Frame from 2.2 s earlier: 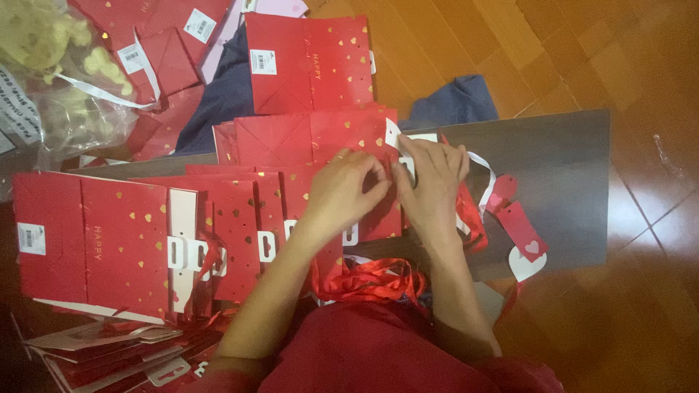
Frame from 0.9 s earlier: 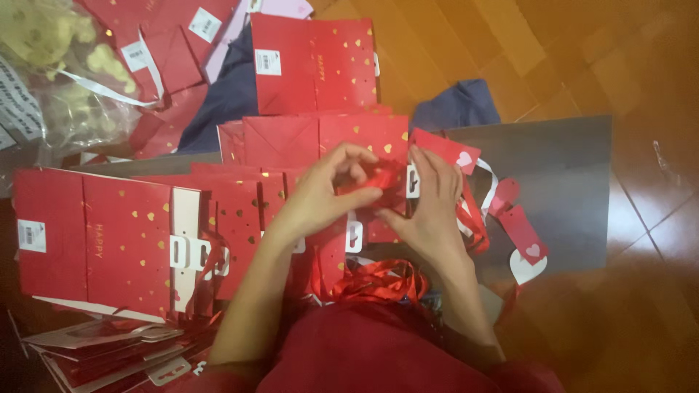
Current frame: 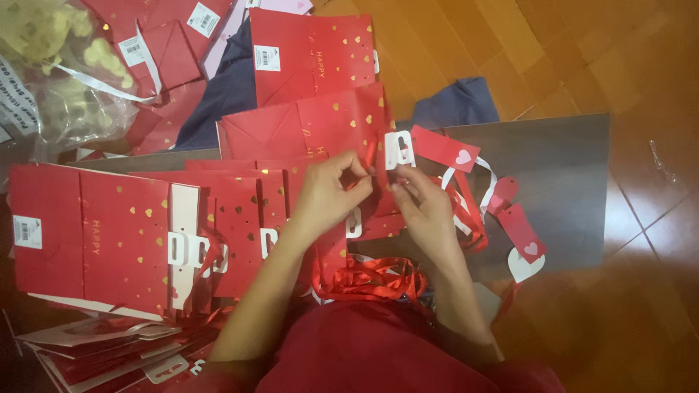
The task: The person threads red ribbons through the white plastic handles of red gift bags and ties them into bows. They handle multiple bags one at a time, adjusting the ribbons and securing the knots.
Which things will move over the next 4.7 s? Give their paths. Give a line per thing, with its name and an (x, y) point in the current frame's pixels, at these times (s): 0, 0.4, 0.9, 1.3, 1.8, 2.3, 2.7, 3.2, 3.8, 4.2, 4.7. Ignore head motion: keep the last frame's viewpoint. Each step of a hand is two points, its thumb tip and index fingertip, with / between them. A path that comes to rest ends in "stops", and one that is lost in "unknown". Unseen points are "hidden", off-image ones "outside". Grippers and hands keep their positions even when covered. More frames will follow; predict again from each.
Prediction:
red gift bag with gold hearts: (306, 153) (303, 152) (304, 152) (304, 152) (292, 153) (291, 153) (290, 153) (289, 150) (303, 145) (313, 141) (331, 137)
red ribbon: (368, 158) (360, 182) (363, 173) (363, 156) (350, 152) (350, 149) (349, 150) (349, 149) (348, 137) (356, 136) hidden
left hand: (365, 180)/(358, 180) (357, 189)/(350, 180) (363, 187)/(360, 179) (362, 177)/(357, 175) (345, 148)/(349, 145) (345, 146)/(346, 145) (344, 147)/(346, 141) (345, 148)/(347, 142) (349, 150)/(351, 123) (352, 149)/(357, 122) (388, 276)/(405, 260)
right hand: (394, 187)/(394, 167) (373, 191)/(373, 179) (386, 184)/(384, 180) (390, 177)/(387, 167) (371, 170)/(366, 151) (362, 142)/(358, 132) (358, 140)/(362, 134) (363, 143)/(362, 135) (368, 134)/(367, 130) (378, 138)/(376, 122) (415, 138)/(392, 126)

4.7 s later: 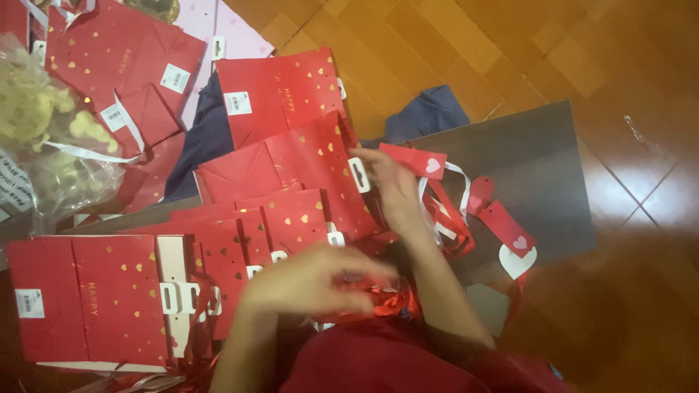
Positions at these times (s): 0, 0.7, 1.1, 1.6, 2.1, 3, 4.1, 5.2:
red gift bag with gold hearts: (289, 175) (249, 209) stops
left hand: (365, 299)/(381, 280) (343, 182)/(350, 171) (370, 191)/(351, 177) (373, 195)/(354, 160) (358, 190)/(348, 164) (364, 214)/(360, 200) (353, 218)/(344, 216) (354, 222)/(352, 211)
right hand: (378, 161)/(355, 151) (354, 224)/(355, 221) (382, 191)/(379, 170) (382, 193)/(381, 172) (371, 219)/(349, 180) (402, 195)/(396, 176) (372, 218)/(371, 207) (375, 215)/(374, 211)

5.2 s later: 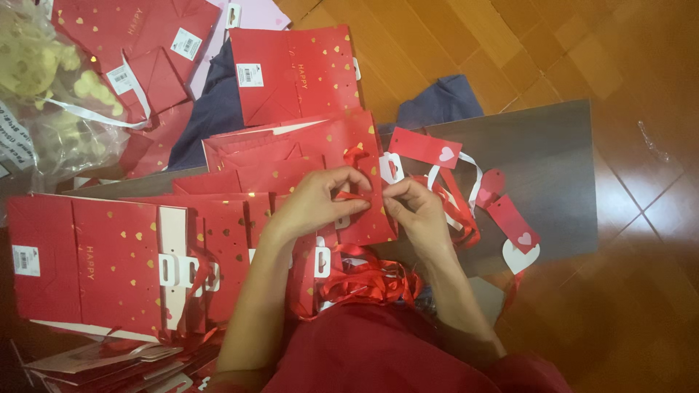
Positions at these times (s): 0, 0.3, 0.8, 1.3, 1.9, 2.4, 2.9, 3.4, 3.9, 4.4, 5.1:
red gift bag with gold hearts: (300, 159) (300, 160) (282, 166) (278, 167) (284, 162) (283, 163) (285, 164) (302, 154) (280, 175) (252, 209) (252, 209)
red gift bag with gold hearts: hidden hidden hidden hidden hidden hidden hidden hidden (295, 145) (285, 168) (291, 166)
red ribbon: (354, 164) (356, 164) (339, 148) (340, 150) (344, 150) (348, 150) (351, 151) hidden hidden hidden hidden
left hand: (366, 206)/(364, 195) (365, 205)/(373, 183) (355, 163)/(348, 144) (349, 162)/(349, 155) (351, 164)/(352, 151) (353, 165)/(361, 149) (352, 166)/(362, 146) (373, 311)/(400, 274) (369, 215)/(383, 202) (361, 165)/(357, 154) (370, 198)/(362, 201)
right hand: (385, 201)/(384, 198) (388, 198)/(388, 193) (383, 180)/(374, 158) (371, 168)/(365, 148) (374, 162)/(370, 152) (379, 166)/(374, 157) (381, 166)/(374, 158) (389, 156)/(375, 153) (322, 216)/(318, 207) (385, 185)/(381, 166) (368, 201)/(357, 156)

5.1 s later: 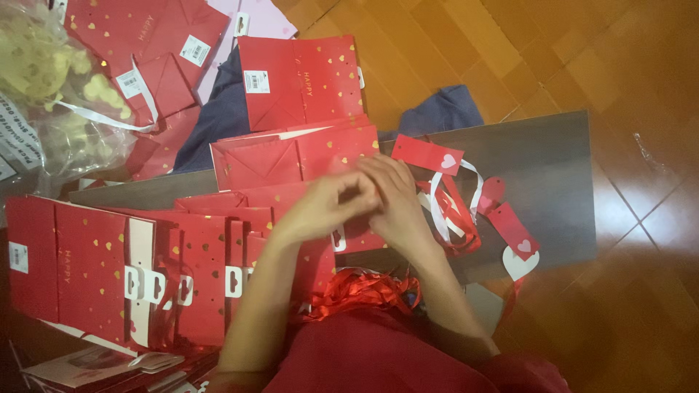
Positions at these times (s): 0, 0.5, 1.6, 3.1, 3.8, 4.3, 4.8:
red ribbon: hidden (341, 174) (357, 164) (358, 170) (357, 175) (358, 176) (346, 166)
left hand: (373, 202)/(364, 205) (306, 164)/(337, 167) (356, 181)/(350, 180) (362, 190)/(353, 180) (361, 187)/(354, 179) (363, 189)/(354, 176) (352, 173)/(343, 166)
right hand: (371, 206)/(361, 161) (357, 201)/(358, 157) (382, 202)/(384, 178) (376, 186)/(377, 182) (376, 188)/(379, 185) (377, 188)/(381, 185) (378, 191)/(381, 159)

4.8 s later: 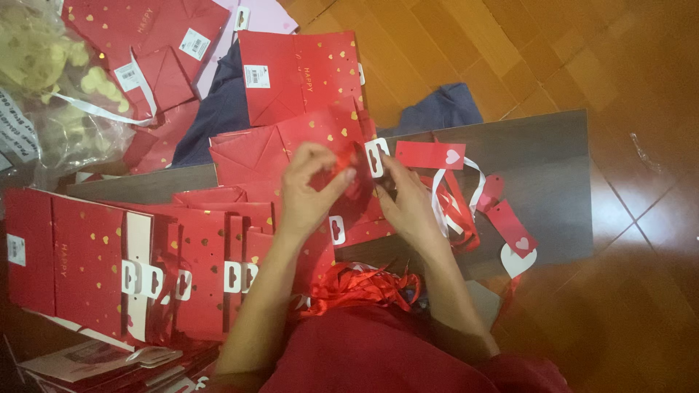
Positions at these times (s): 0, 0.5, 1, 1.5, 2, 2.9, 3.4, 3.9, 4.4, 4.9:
red gift bag with gold hearts: (286, 169) (285, 169) (287, 169) (284, 171) (283, 171) (283, 173) (284, 174) (286, 163) (285, 170) (275, 200)
red ribbon: (347, 164) (342, 168) (331, 161) (333, 163) (334, 165) (337, 166) (329, 167) (332, 181) hidden hidden
left hand: (353, 170)/(344, 163) (343, 172)/(359, 148) (342, 155)/(346, 142) (346, 153)/(345, 134) (347, 154)/(348, 137) (350, 156)/(350, 140) (348, 156)/(340, 156) (376, 228)/(386, 211) (390, 293)/(414, 247) (348, 153)/(352, 153)
right hand: (379, 189)/(382, 157) (378, 170)/(373, 150) (357, 154)/(355, 131) (354, 150)/(358, 135) (365, 144)/(359, 136) (363, 142)/(360, 132) (363, 142)/(362, 134) (379, 130)/(360, 130) (349, 188)/(353, 162) (369, 188)/(367, 173)

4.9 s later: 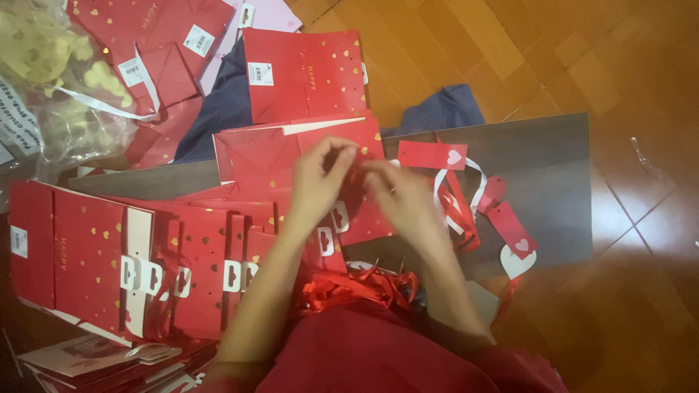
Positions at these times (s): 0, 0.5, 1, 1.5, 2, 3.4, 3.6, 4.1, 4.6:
red gift bag with gold hearts: (289, 164) (306, 154) (302, 160) (300, 161) (305, 158) (302, 165) stops
left hand: (351, 150)/(354, 150) (371, 176)/(366, 157) (365, 168)/(359, 168) (367, 178)/(368, 179) (388, 182)/(382, 185) (374, 201)/(362, 186) (366, 201)/(359, 198) (365, 203)/(357, 196) (369, 204)/(357, 203)
right hand: (371, 185)/(369, 170) (377, 172)/(376, 148) (364, 184)/(370, 153) (368, 195)/(369, 159) (380, 198)/(382, 145) (425, 163)/(408, 149) (396, 185)/(387, 175) (389, 206)/(391, 199) (389, 200)/(392, 194)

